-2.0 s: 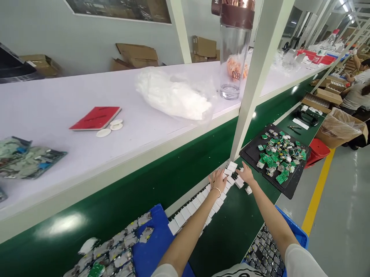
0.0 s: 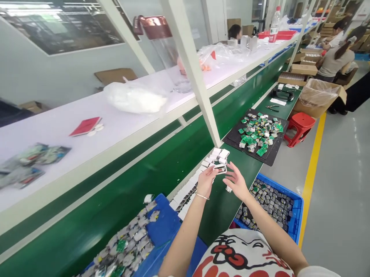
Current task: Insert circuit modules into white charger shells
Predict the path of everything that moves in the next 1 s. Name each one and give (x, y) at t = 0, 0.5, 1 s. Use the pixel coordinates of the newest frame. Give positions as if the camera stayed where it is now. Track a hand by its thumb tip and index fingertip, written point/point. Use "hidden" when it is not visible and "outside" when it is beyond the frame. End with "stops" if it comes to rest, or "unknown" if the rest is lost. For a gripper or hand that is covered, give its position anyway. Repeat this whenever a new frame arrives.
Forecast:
white charger shell: (220, 168) (212, 202) (219, 215)
left hand: (218, 169)/(218, 166) (209, 212)/(204, 190) (217, 221)/(216, 209)
right hand: (224, 179)/(230, 162) (216, 215)/(214, 188) (221, 220)/(221, 209)

